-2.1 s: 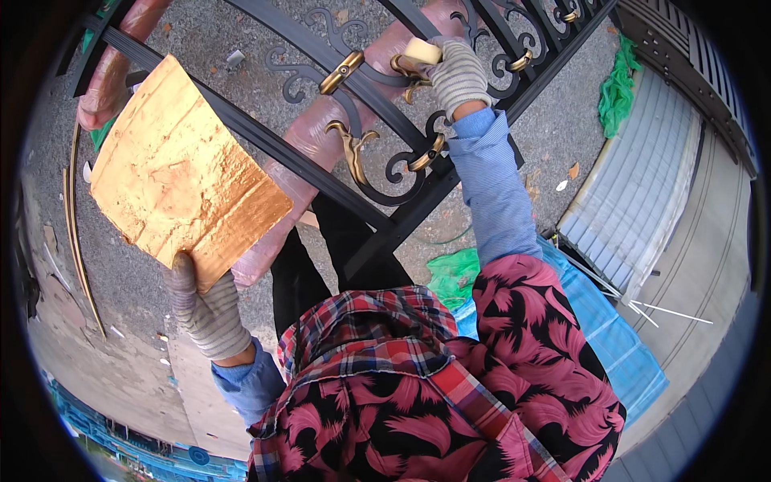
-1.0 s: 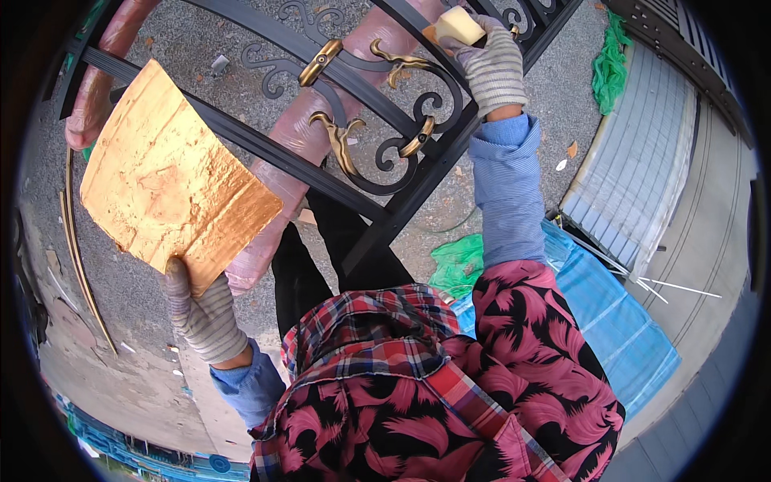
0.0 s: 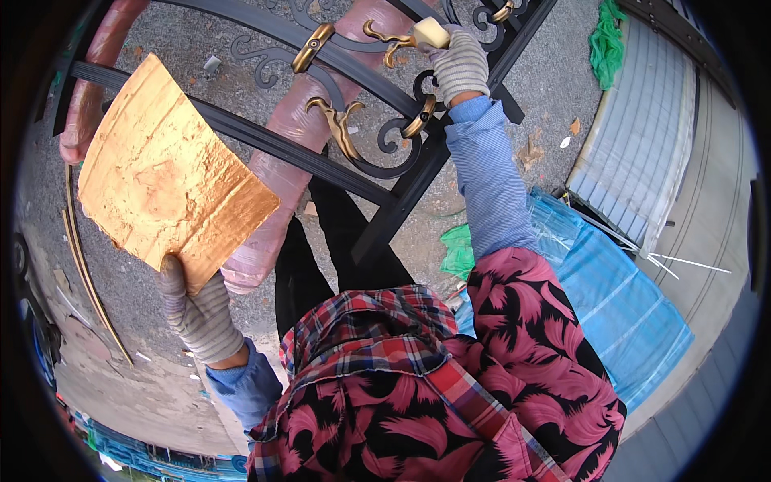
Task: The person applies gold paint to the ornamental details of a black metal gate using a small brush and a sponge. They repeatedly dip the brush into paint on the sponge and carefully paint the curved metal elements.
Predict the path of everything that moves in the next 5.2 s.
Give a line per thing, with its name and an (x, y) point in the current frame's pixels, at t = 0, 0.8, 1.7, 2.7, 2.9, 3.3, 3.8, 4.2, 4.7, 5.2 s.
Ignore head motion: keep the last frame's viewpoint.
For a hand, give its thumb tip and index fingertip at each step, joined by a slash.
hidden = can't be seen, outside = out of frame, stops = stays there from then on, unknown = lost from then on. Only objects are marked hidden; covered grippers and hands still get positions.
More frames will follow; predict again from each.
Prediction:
gold-painted cardboard palette: (170, 176) (173, 186) (169, 189) (171, 191) (173, 189) (163, 199) (261, 174) (416, 154) (438, 123) (373, 98)
small yellow sponge: (431, 34) (400, 55) (432, 32) (374, 108) (357, 121) (390, 100) (367, 180) (441, 157) (561, 116) (489, 21)
left hand: (164, 268)/(166, 232) (166, 271)/(166, 237) (164, 274)/(166, 240) (166, 274)/(166, 241) (166, 271)/(167, 237) (164, 273)/(163, 236) (246, 253)/(241, 199) (411, 221)/(383, 170) (425, 201)/(392, 152) (391, 209)/(341, 159)
right hand: (423, 53)/(442, 35) (395, 63)/(411, 41) (418, 47)/(441, 31) (363, 125)/(384, 100) (355, 134)/(367, 108) (388, 116)/(406, 92) (355, 204)/(384, 149) (459, 165)/(466, 131) (552, 132)/(569, 107) (481, 30)/(491, 14)

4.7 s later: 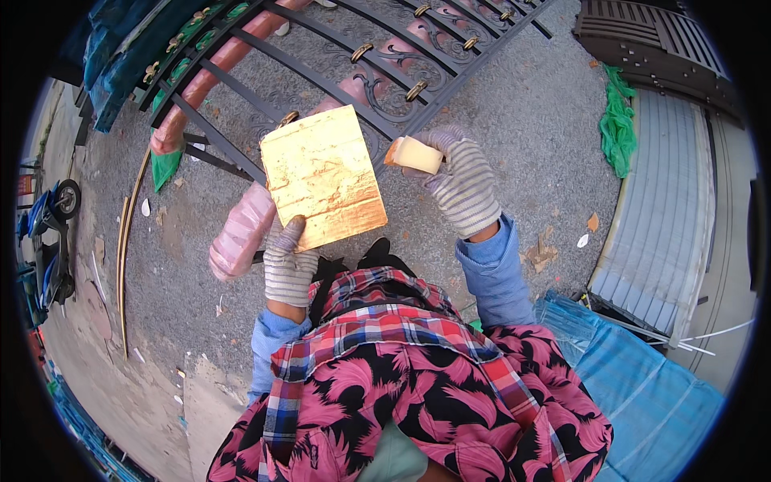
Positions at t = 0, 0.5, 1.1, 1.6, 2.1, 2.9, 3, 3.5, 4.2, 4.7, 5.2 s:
gold-painted cardboard palette: (323, 177) (275, 159) (288, 177) (288, 174) (291, 168) (289, 168) (289, 168) hidden hidden (280, 175) (282, 172)
small yellow sponge: (414, 155) (422, 108) (380, 108) (380, 108) (387, 100) (403, 90) (400, 92) (401, 98) (390, 104) (387, 86) (416, 105)
left hand: (301, 222)/(299, 197) (263, 210)/(263, 192) (292, 215)/(283, 209) (292, 213)/(284, 207) (292, 207)/(286, 201) stops
right hand: (412, 172)/(419, 145) (414, 117)/(426, 102) (386, 113)/(384, 97) (386, 112)/(381, 98) (393, 110)/(387, 96) (401, 100)/(404, 84) (400, 100)/(403, 85) (405, 104)/(407, 91) (393, 111)/(401, 99) (389, 97)/(397, 84) (419, 115)/(413, 102)

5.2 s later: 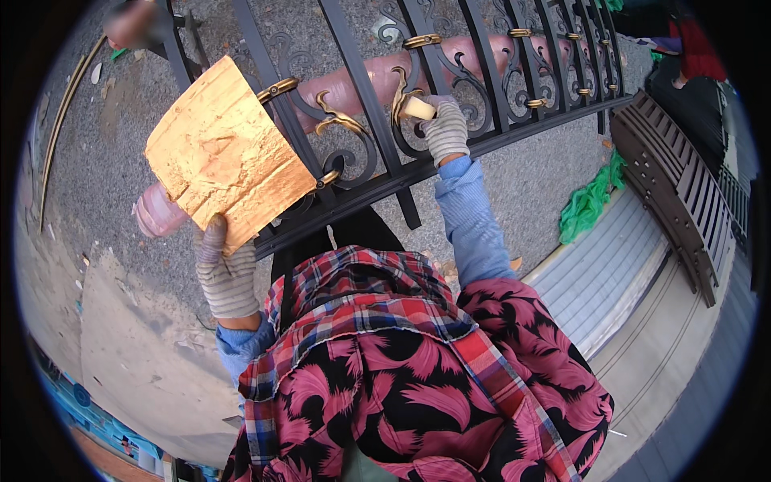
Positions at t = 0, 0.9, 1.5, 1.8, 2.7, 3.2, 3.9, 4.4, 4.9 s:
gold-painted cardboard palette: (228, 154) (239, 152) (243, 150) (240, 148) (242, 153) (246, 148) (245, 151) (235, 156) (235, 155)
small yellow sponge: (418, 110) (413, 93) (395, 115) (461, 104) (474, 80) (446, 89) (456, 71) (452, 66) (450, 46)
right hand: (415, 121)/(418, 104) (409, 103)/(424, 90) (395, 122)/(403, 105) (454, 107)/(471, 98) (467, 86)/(483, 79) (445, 98)/(457, 85) (454, 79)/(465, 69) (451, 72)/(462, 59) (449, 59)/(459, 45)

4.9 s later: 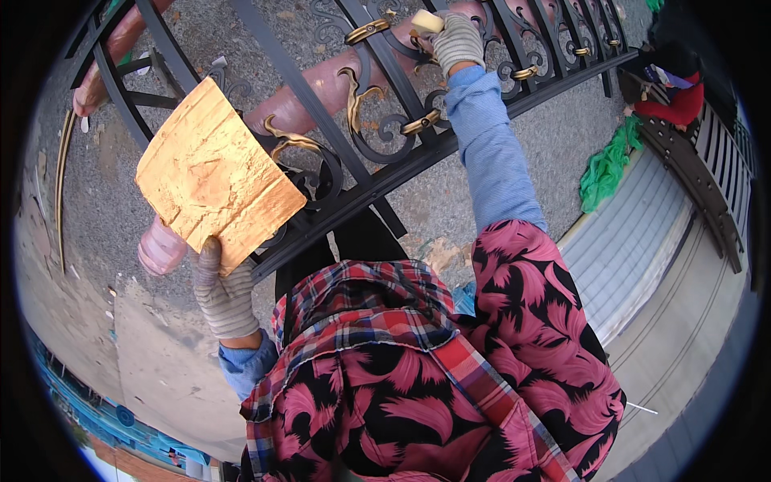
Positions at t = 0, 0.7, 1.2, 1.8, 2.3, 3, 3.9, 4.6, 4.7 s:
small yellow sponge: (426, 23) (445, 57) (447, 65) (419, 63) (462, 52) (453, 62) (452, 59) (456, 48) (458, 45)
right hand: (428, 37)/(437, 20) (440, 66)/(454, 54) (441, 75)/(458, 68) (425, 74)/(436, 56) (452, 61)/(469, 50) (450, 70)/(465, 61) (447, 66)/(462, 58) (442, 59)/(460, 46) (447, 55)/(466, 43)

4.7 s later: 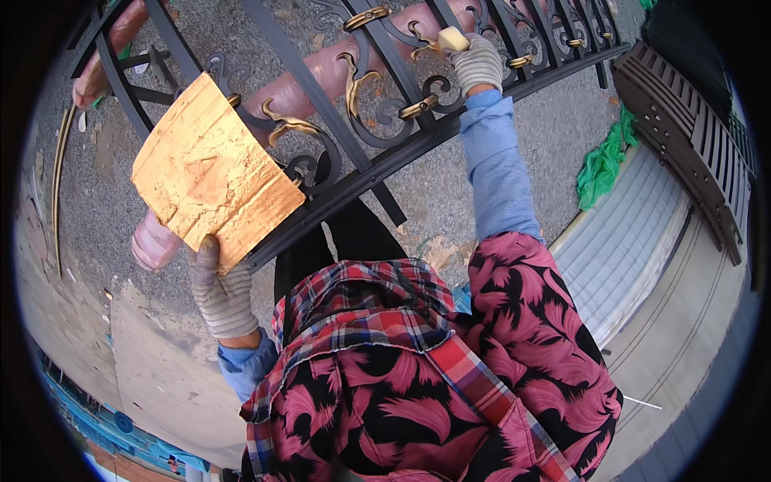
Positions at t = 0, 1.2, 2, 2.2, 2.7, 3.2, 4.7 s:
gold-painted cardboard palette: (213, 175) (230, 171) (280, 174) (301, 157) (335, 89) (266, 53) (313, 67)
small yellow sponge: (453, 40) (448, 55) (282, 178) (307, 162) (568, 67) (563, 91) (424, 10)
left hand: (206, 244)/(198, 213) (223, 237)/(211, 195) (269, 235)/(268, 186) (282, 226)/(278, 170) (332, 176)/(296, 125) (252, 126)/(235, 101) (336, 114)/(302, 111)
right hand: (442, 50)/(460, 37) (432, 65)/(453, 49) (305, 178)/(303, 157) (337, 146)/(334, 131) (567, 71)/(565, 61) (557, 90)/(560, 88) (428, 18)/(425, 3)

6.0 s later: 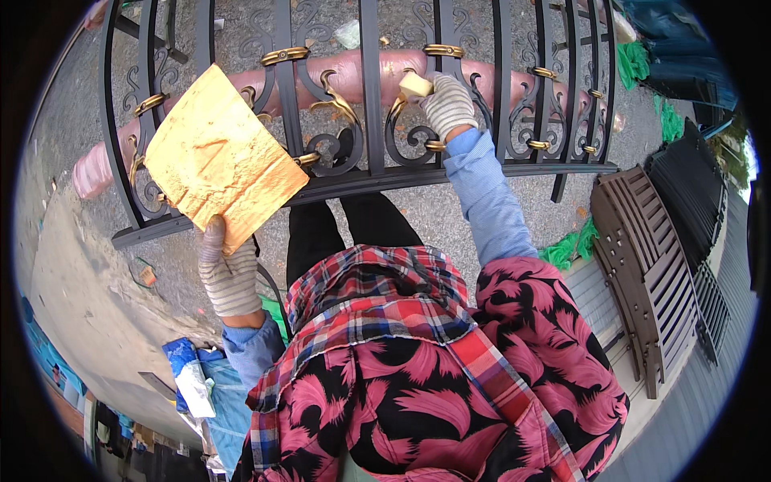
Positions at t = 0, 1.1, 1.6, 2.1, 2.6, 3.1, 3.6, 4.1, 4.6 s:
gold-painted cardboard palette: hidden (242, 134) (237, 134) (232, 135) (241, 128) (247, 128) (253, 123) stops
small yellow sponge: (416, 86) (425, 112) (433, 118) (408, 112) (491, 133) (476, 129) (468, 116) (465, 125) (479, 134)
right hand: (415, 100)/(427, 81) (415, 122)/(435, 110) (417, 125)/(439, 117) (400, 123)/(418, 109) (477, 133)/(497, 128) (462, 133)/(481, 126) (458, 122)/(477, 118) (461, 137)/(477, 126) (463, 136)/(482, 135)

